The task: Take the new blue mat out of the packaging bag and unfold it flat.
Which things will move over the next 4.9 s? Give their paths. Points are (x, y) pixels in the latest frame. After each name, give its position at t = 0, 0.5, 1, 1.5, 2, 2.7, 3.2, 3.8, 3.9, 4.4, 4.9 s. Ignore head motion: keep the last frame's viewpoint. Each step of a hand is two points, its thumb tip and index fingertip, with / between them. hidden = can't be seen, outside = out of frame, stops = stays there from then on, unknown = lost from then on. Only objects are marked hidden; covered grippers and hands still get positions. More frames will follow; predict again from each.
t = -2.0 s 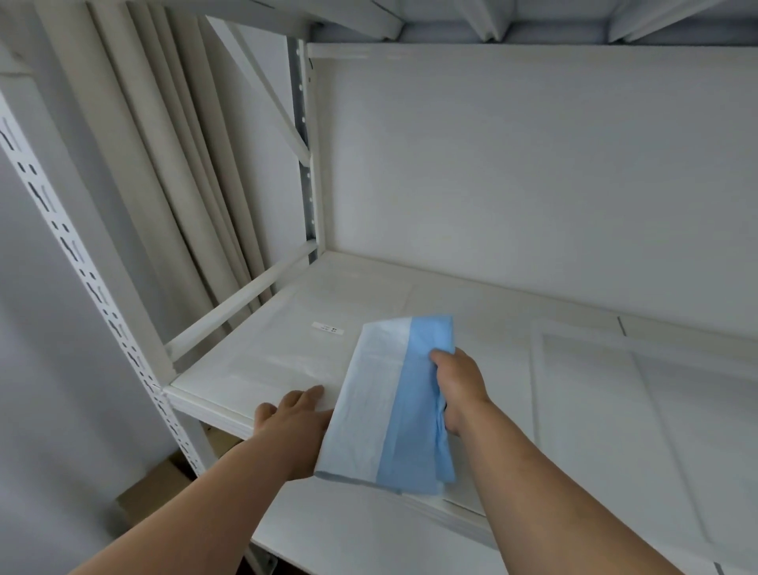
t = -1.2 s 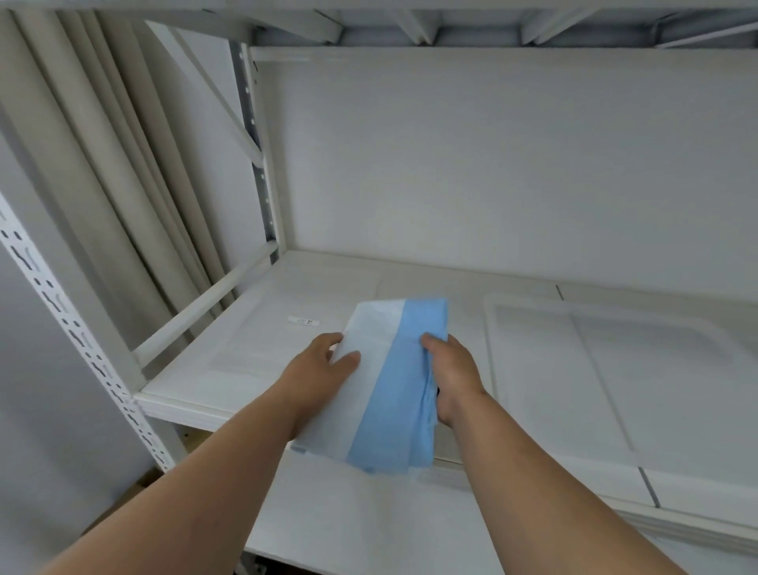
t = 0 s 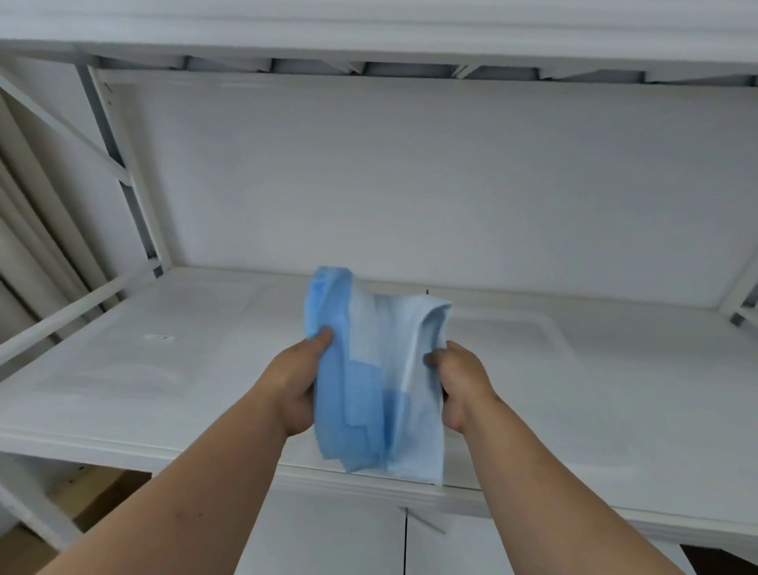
blue and white absorbent mat: (377, 377) (367, 393) (380, 368) (381, 391) (399, 394) (400, 400) (396, 399) (398, 399) (397, 383) (421, 364) (435, 365)
left hand: (335, 331)/(349, 346) (323, 324)/(336, 350) (306, 319)/(320, 345) (330, 344)/(326, 354) (364, 332)/(370, 341) (380, 341)/(392, 356) (335, 375)/(346, 367) (329, 364)/(332, 373) (316, 340)/(324, 351) (306, 371)/(298, 384) (450, 403)/(413, 358)
right hand: (426, 364)/(416, 354) (407, 371)/(404, 338) (462, 335)/(455, 347) (446, 340)/(479, 319) (347, 338)/(355, 346) (361, 394)/(366, 358) (452, 375)/(441, 363) (454, 362)/(447, 369) (468, 340)/(461, 351) (531, 369)/(534, 373) (569, 387)/(562, 388)

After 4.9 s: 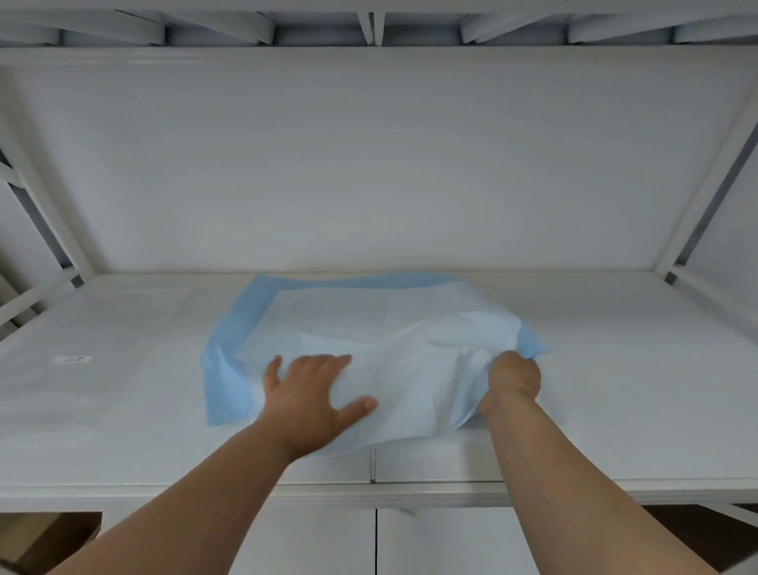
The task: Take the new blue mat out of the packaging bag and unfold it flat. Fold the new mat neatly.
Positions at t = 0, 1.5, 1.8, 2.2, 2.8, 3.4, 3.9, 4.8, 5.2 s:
blue and white absorbent mat: (373, 358) (359, 342) (356, 348) (363, 363) (376, 400) (409, 328) (409, 360) (403, 361) (398, 353)
left hand: (379, 400)/(348, 353) (283, 327)/(300, 353) (275, 280)/(333, 300) (348, 368)/(362, 350) (370, 382)/(384, 388) (255, 257)/(255, 233) (321, 336)/(287, 294) (388, 442)/(378, 395) (342, 396)/(351, 395)
right hand: (511, 364)/(506, 366) (440, 397)/(431, 384) (371, 422)/(362, 414) (374, 397)/(378, 410) (405, 335)/(403, 332) (438, 225)/(431, 230) (436, 325)/(481, 295) (444, 373)/(446, 365) (453, 373)/(452, 362)

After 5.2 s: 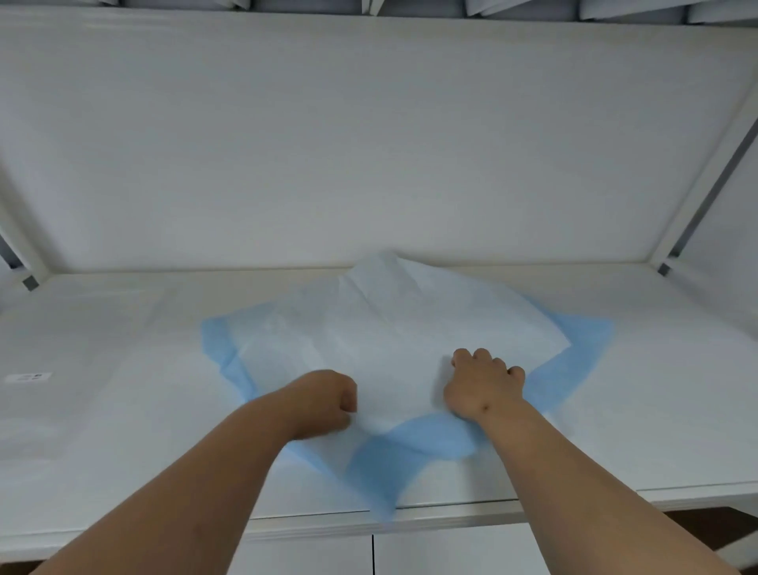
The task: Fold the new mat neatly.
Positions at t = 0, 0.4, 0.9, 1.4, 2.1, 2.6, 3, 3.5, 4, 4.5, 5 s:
blue and white absorbent mat: (400, 362) (389, 362) (382, 380) (362, 394) (342, 387) (351, 382) (371, 387) (370, 395) (372, 403) (376, 405) (384, 413)
left hand: (343, 413)/(352, 411) (322, 397)/(329, 388) (294, 405)/(315, 420) (379, 450)/(376, 424) (410, 415)/(405, 377) (428, 393)/(412, 389) (458, 414)/(440, 360) (453, 407)/(449, 388) (438, 390)/(433, 363) (434, 389)/(424, 365) (434, 416)/(419, 370)
right hand: (460, 381)/(456, 367) (420, 398)/(435, 393) (455, 423)/(458, 435) (478, 408)/(481, 394) (481, 363)/(486, 378) (451, 333)/(437, 321) (519, 329)/(534, 292) (524, 336)/(536, 319) (558, 357)/(581, 350) (557, 350)/(568, 327) (591, 397)/(597, 378)

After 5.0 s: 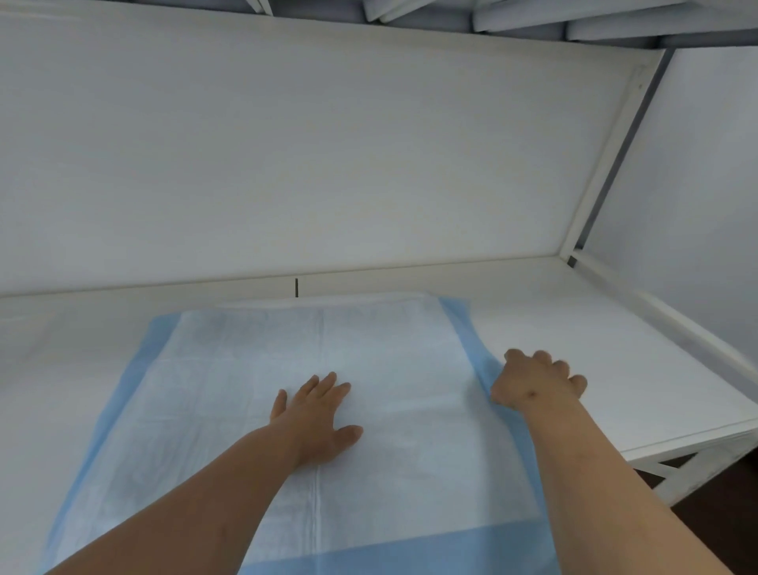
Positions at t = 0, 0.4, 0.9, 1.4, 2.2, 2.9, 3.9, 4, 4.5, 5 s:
blue and white absorbent mat: (308, 427) (311, 427) (320, 416) (324, 409) (319, 405) (323, 404) (317, 400) (316, 400) (316, 400) (325, 404)
left hand: (358, 424)/(345, 377) (358, 425)/(349, 378) (366, 410)/(349, 366) (332, 375)/(305, 342) (346, 370)/(357, 330) (419, 388)/(407, 358) (406, 320)/(396, 344) (404, 320)/(395, 344) (415, 323)/(399, 337) (423, 345)/(395, 342)
right hand: (503, 387)/(509, 368) (403, 385)/(417, 356) (410, 363)/(425, 340) (403, 352)/(411, 325) (433, 344)/(444, 336) (470, 359)/(465, 365) (432, 352)/(418, 353) (433, 352)/(422, 352) (441, 385)/(434, 388) (466, 411)/(461, 426)

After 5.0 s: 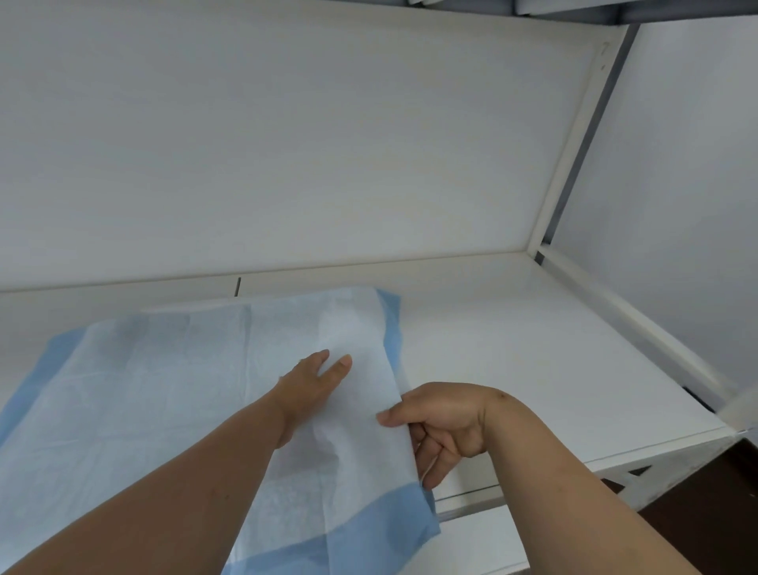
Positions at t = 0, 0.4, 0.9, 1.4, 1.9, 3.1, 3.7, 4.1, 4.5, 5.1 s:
blue and white absorbent mat: (225, 421) (227, 422) (224, 414) (219, 407) (228, 402) (220, 407) (222, 409) (222, 410) (217, 414) (212, 426)
left hand: (346, 353)/(327, 348) (348, 362)/(333, 349) (337, 347)/(328, 340) (318, 336)/(317, 341) (324, 341)/(317, 339) (322, 340)/(312, 336) (335, 358)/(331, 347) (333, 371)/(336, 358) (331, 394)/(333, 357) (240, 394)/(216, 361)
right hand: (378, 429)/(380, 443) (387, 425)/(394, 436) (361, 331)/(380, 337) (354, 341)/(347, 337) (349, 314)/(378, 293) (348, 306)/(340, 314) (357, 311)/(347, 280) (327, 326)/(352, 295) (320, 329)/(351, 293) (262, 364)/(283, 328)

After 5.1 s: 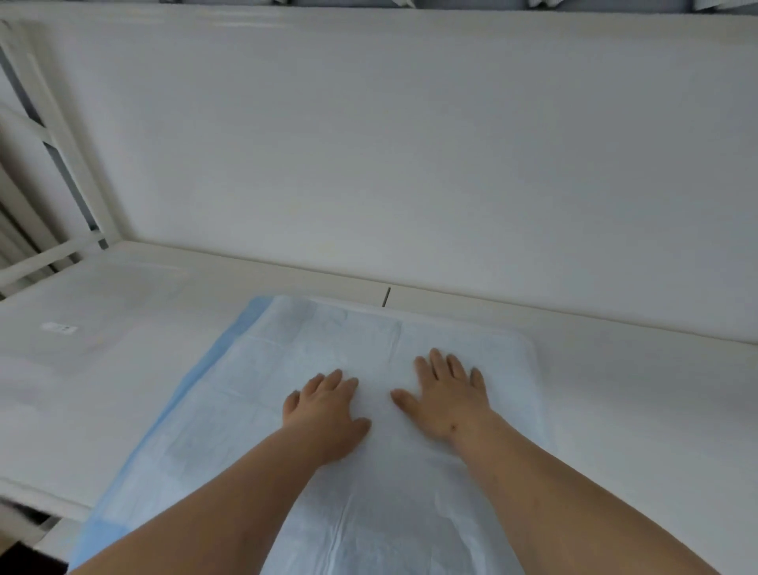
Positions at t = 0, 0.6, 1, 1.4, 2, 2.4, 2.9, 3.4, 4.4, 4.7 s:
blue and white absorbent mat: (338, 433) (354, 447) (343, 437) (353, 428) (361, 422) (376, 423) (370, 435) (366, 442) (356, 442) (359, 442)
left hand: (370, 413)/(355, 369) (224, 398)/(228, 371) (219, 388)/(204, 381) (209, 388)/(214, 396) (270, 397)/(285, 387) (289, 395)/(276, 354) (285, 437)/(273, 374) (271, 470)/(251, 455) (232, 461)/(237, 463) (218, 470)/(233, 465)
right hand: (396, 388)/(421, 354) (298, 382)/(303, 363) (249, 372)/(260, 362) (262, 358)/(268, 350) (290, 300)/(296, 329) (331, 322)/(328, 335) (329, 301)/(313, 325) (333, 329)/(313, 331) (314, 313)/(302, 330) (317, 330)/(317, 342)

